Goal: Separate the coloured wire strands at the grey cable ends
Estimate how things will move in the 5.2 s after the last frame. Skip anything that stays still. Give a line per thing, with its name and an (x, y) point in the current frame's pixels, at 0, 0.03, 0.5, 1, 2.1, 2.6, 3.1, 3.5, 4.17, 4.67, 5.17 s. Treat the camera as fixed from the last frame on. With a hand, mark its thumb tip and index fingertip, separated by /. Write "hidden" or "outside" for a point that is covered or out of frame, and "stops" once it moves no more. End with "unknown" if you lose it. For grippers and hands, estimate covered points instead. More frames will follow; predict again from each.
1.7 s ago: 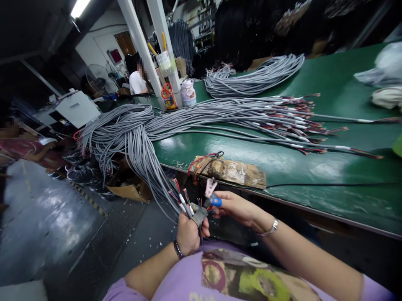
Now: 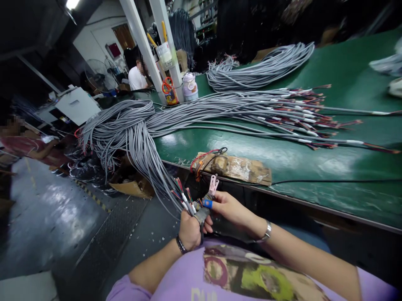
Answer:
bunch of grey cables with coloured wire ends: (186, 203) (186, 203) (183, 203) (185, 203) (178, 204) (178, 203) (184, 198) (187, 193) (185, 197) (188, 194) (181, 199)
left hand: (208, 206)/(208, 217) (207, 206)/(208, 217) (204, 205)/(206, 215) (206, 206)/(208, 218) (199, 202)/(200, 212) (198, 200)/(199, 211) (206, 204)/(202, 209) (209, 198)/(207, 203) (209, 203)/(205, 208) (210, 197)/(207, 204) (206, 201)/(203, 208)

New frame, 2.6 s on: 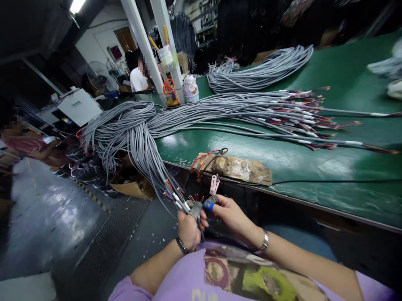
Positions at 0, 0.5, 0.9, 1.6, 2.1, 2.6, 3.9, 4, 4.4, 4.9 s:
bunch of grey cables with coloured wire ends: (179, 203) (185, 198) (189, 193) (186, 197) (189, 193) (182, 199) (187, 197) (186, 198) (183, 198) (187, 196)
left hand: (199, 200)/(201, 211) (207, 204)/(203, 209) (210, 198)/(208, 203) (210, 202)/(206, 208) (211, 197)/(208, 204) (207, 201)/(204, 208) (211, 198)/(210, 207) stops
right hand: (205, 202)/(209, 209) (217, 184)/(212, 192) (221, 177)/(210, 186) (220, 178)/(210, 184) (219, 176)/(211, 182) (221, 180)/(212, 189) (221, 178)/(212, 186) (223, 179)/(215, 186) (219, 177)/(211, 182) (218, 178)/(212, 183)

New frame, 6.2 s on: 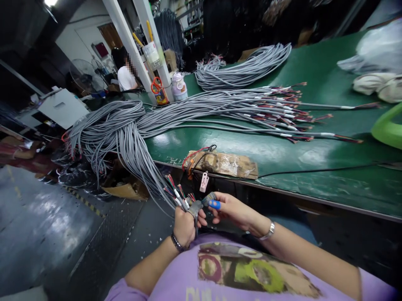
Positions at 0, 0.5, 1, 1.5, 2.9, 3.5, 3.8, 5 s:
left hand: (200, 200)/(202, 211) (195, 200)/(198, 209) (192, 198)/(195, 204) (200, 195)/(202, 202) (201, 196)/(202, 204) (199, 197)/(198, 206) (199, 196)/(198, 202) (202, 208)/(206, 214)
right hand: (209, 203)/(210, 205) (198, 200)/(201, 203) (212, 179)/(207, 188) (209, 173)/(199, 183) (210, 173)/(201, 179) (208, 179)/(207, 186) (208, 175)/(200, 179) (211, 204)/(209, 206)

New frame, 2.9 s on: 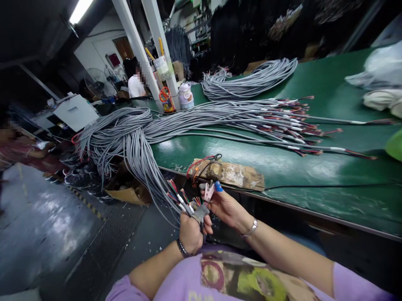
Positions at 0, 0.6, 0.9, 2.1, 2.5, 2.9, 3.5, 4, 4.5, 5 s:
bunch of grey cables with coloured wire ends: (183, 205) (184, 211) (188, 209) (187, 214) (202, 224) (195, 220) (183, 215) (186, 217) (182, 214) (186, 214)
left hand: (205, 205)/(206, 213) (204, 206)/(202, 216) (203, 205)/(202, 211) (206, 217)/(210, 224) (221, 231)/(216, 242) (214, 229)/(210, 240) (202, 216)/(203, 225) (205, 220)/(203, 227) (203, 214)/(203, 222) (205, 216)/(205, 226)
right hand: (215, 182)/(206, 187) (213, 187)/(212, 195) (213, 183)/(205, 188) (216, 214)/(213, 216) (205, 218)/(208, 219) (206, 222)/(210, 222) (205, 214)/(208, 218) (199, 216)/(202, 219) (204, 211)/(208, 214) (204, 212)/(207, 217)

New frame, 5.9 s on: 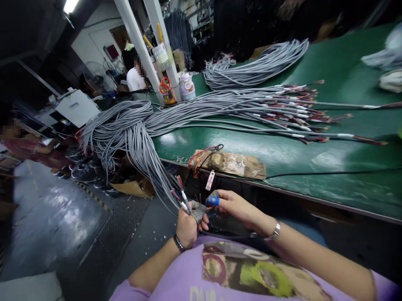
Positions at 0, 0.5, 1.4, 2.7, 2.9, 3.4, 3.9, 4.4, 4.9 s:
bunch of grey cables with coloured wire ends: (185, 203) (185, 203) (189, 202) (192, 187) (191, 188) (188, 190) (190, 189) (187, 194) (191, 199)
left hand: (204, 205)/(205, 215) (205, 206)/(203, 215) (209, 207)/(206, 217) (209, 198)/(206, 202) (209, 199)/(206, 203) (209, 198)/(205, 205) (208, 196)/(205, 203) (209, 202)/(206, 208) (211, 204)/(208, 213)
right hand: (208, 199)/(212, 204) (208, 201)/(210, 203) (206, 205)/(207, 207) (215, 172)/(208, 181) (215, 172)/(207, 181) (215, 176)/(210, 184) (214, 172)/(206, 177) (213, 174)/(205, 179) (207, 201)/(211, 202)

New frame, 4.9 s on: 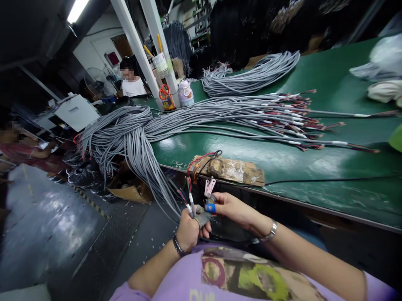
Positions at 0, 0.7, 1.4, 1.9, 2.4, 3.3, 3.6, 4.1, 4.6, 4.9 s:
bunch of grey cables with coloured wire ends: (190, 206) (189, 206) (184, 207) (184, 199) (185, 204) (184, 203) (188, 198) (188, 200) (182, 201) (185, 200)
left hand: (211, 211)/(207, 221) (209, 213)/(206, 224) (205, 211)/(204, 219) (203, 202)/(203, 208) (205, 207)/(204, 216) (205, 207)/(203, 215) (208, 203)/(205, 211) (210, 206)/(206, 213) (203, 201)/(202, 210) (205, 201)/(205, 212)
right hand: (206, 209)/(211, 209) (215, 195)/(215, 198) (214, 194)/(217, 198) (213, 179)/(207, 187) (216, 188)/(209, 200) (215, 190)/(213, 199) (212, 179)/(204, 188) stops

